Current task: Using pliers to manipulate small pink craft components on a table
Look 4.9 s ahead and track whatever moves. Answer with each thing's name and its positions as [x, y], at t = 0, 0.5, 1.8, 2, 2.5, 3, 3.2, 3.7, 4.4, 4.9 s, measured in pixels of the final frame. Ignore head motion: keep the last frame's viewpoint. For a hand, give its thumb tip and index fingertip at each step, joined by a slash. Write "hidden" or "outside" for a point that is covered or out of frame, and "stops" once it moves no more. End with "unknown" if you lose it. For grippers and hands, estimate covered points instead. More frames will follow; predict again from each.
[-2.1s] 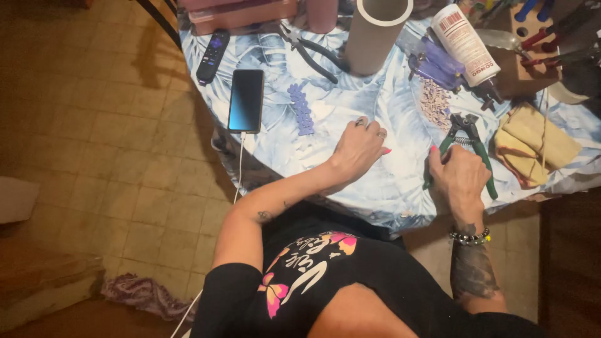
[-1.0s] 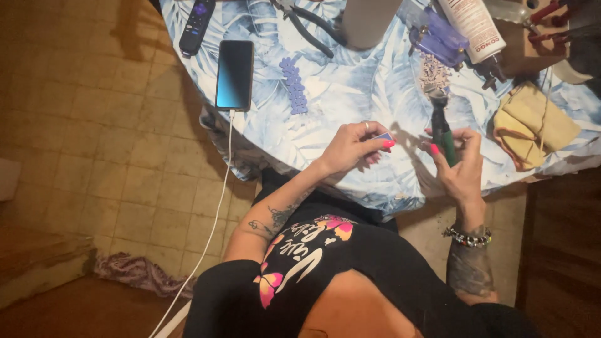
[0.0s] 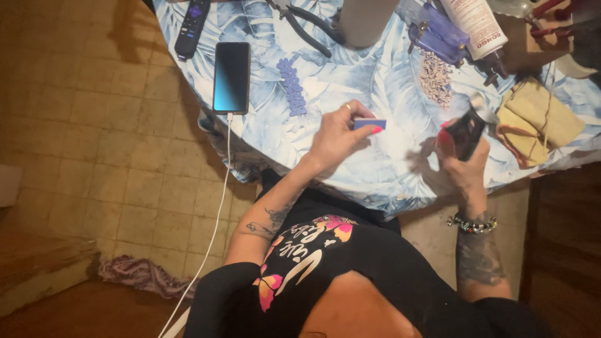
green-handled tile nippers: [469, 127] [422, 110] [416, 111] [417, 111] [415, 108] [413, 110] [413, 110] [419, 103] [424, 100] [418, 110]
blue tile piece: [370, 124] [375, 113] [375, 112] [378, 111] [377, 112] [377, 113] [377, 112] [376, 111] [382, 110] [381, 112]
left hand: [379, 130]/[375, 119] [372, 112]/[376, 108] [371, 109]/[374, 106] [373, 108]/[373, 108] [374, 108]/[375, 109] [374, 109]/[377, 110] [375, 109]/[377, 109] [376, 110]/[375, 101] [379, 113]/[377, 103] [380, 116]/[381, 106]
right hand: [438, 133]/[441, 130] [441, 126]/[440, 114] [445, 123]/[443, 118] [445, 123]/[447, 117] [437, 117]/[437, 106] [441, 122]/[433, 109] [440, 120]/[434, 112] [436, 117]/[447, 111] [444, 113]/[443, 105] [442, 123]/[434, 107]

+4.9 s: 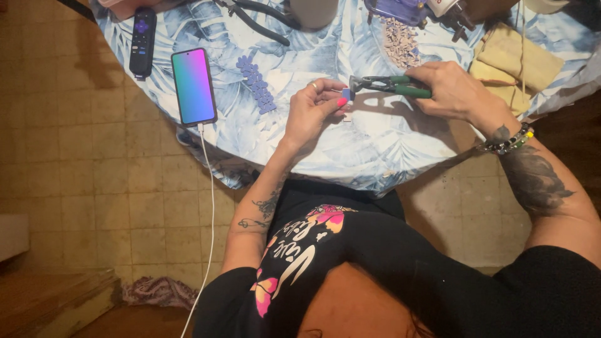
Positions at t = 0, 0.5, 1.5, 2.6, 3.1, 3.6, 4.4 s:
green-handled tile nippers: [388, 84] [387, 86] [386, 85] [387, 82] [396, 70] [396, 72] [400, 75]
left hand: [346, 99]/[346, 89] [346, 101]/[346, 89] [339, 99]/[339, 76] [338, 110]/[348, 79] [338, 110]/[352, 80] [354, 102]/[353, 76] [322, 83]/[339, 65]
right hand: [414, 94]/[404, 78] [416, 96]/[405, 83] [416, 93]/[419, 94] [413, 91]/[422, 85] [415, 85]/[425, 79] [410, 86]/[419, 86] [414, 90]/[422, 89]

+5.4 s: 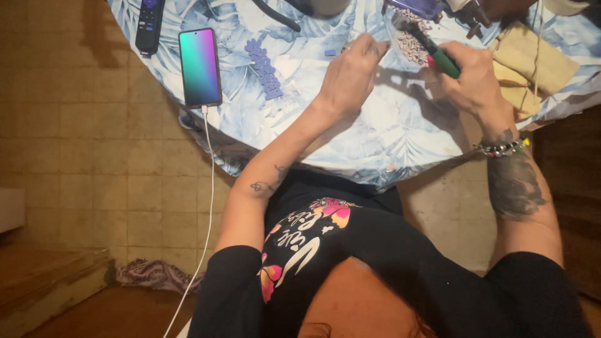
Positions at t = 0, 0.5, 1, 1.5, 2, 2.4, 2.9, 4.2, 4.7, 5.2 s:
green-handled tile nippers: [424, 41] [451, 4] [439, 23] [440, 26] [434, 24] [424, 30] [426, 33] [420, 40] stops
blue tile piece: [375, 34] [381, 5] outside outside [385, 0] [394, 3] [399, 6] [395, 21] [390, 22] [388, 22]
left hand: [376, 57]/[381, 45] [379, 9]/[381, 4] [378, 6]/outside [378, 3]/outside [376, 2]/outside [386, 4]/outside [391, 7]/[394, 2] [389, 15]/[375, 33] stops
right hand: [441, 65]/[437, 66] [445, 17]/[449, 28] [444, 42]/[445, 24] [450, 44]/[447, 23] [440, 46]/[443, 30] [446, 52]/[440, 27] [449, 54]/[443, 26] [441, 57]/[438, 45] [438, 53]/[440, 43] [437, 46]/[444, 47]

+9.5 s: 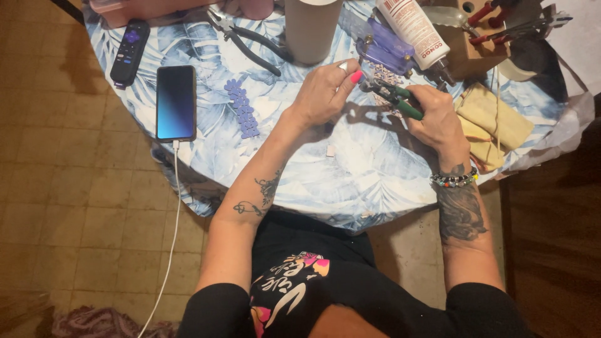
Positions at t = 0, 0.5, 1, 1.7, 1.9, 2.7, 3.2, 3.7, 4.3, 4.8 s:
blue tile piece: [362, 78] [363, 79] [362, 82] [357, 87] [357, 88] [363, 79] [358, 86] [357, 88] [354, 94] [362, 82]
left hand: [358, 74]/[346, 87] [359, 74]/[349, 86] [359, 76]/[345, 88] [355, 80]/[342, 90] [355, 82]/[345, 89] [358, 73]/[346, 89] [356, 78]/[343, 91] [355, 81]/[342, 92] [352, 86]/[337, 95] [359, 76]/[340, 91]

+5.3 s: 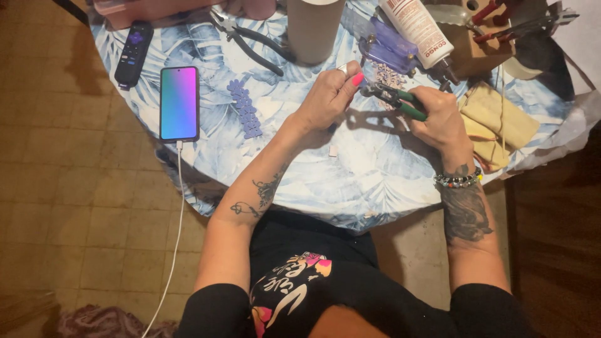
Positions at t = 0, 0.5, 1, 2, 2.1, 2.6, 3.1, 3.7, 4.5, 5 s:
blue tile piece: [362, 83] [359, 88] [358, 90] [355, 94] [354, 95] [363, 83] [369, 77] [367, 80] [366, 80] [363, 85]
left hand: [360, 75]/[342, 99] [357, 82]/[341, 93] [358, 82]/[341, 94] [354, 86]/[338, 96] [354, 88]/[335, 98] [356, 82]/[355, 91] [365, 78]/[358, 91] [363, 79]/[356, 92] [363, 76]/[355, 95] [358, 82]/[351, 93]
right hand: [407, 110]/[407, 105] [407, 111]/[401, 94] stops

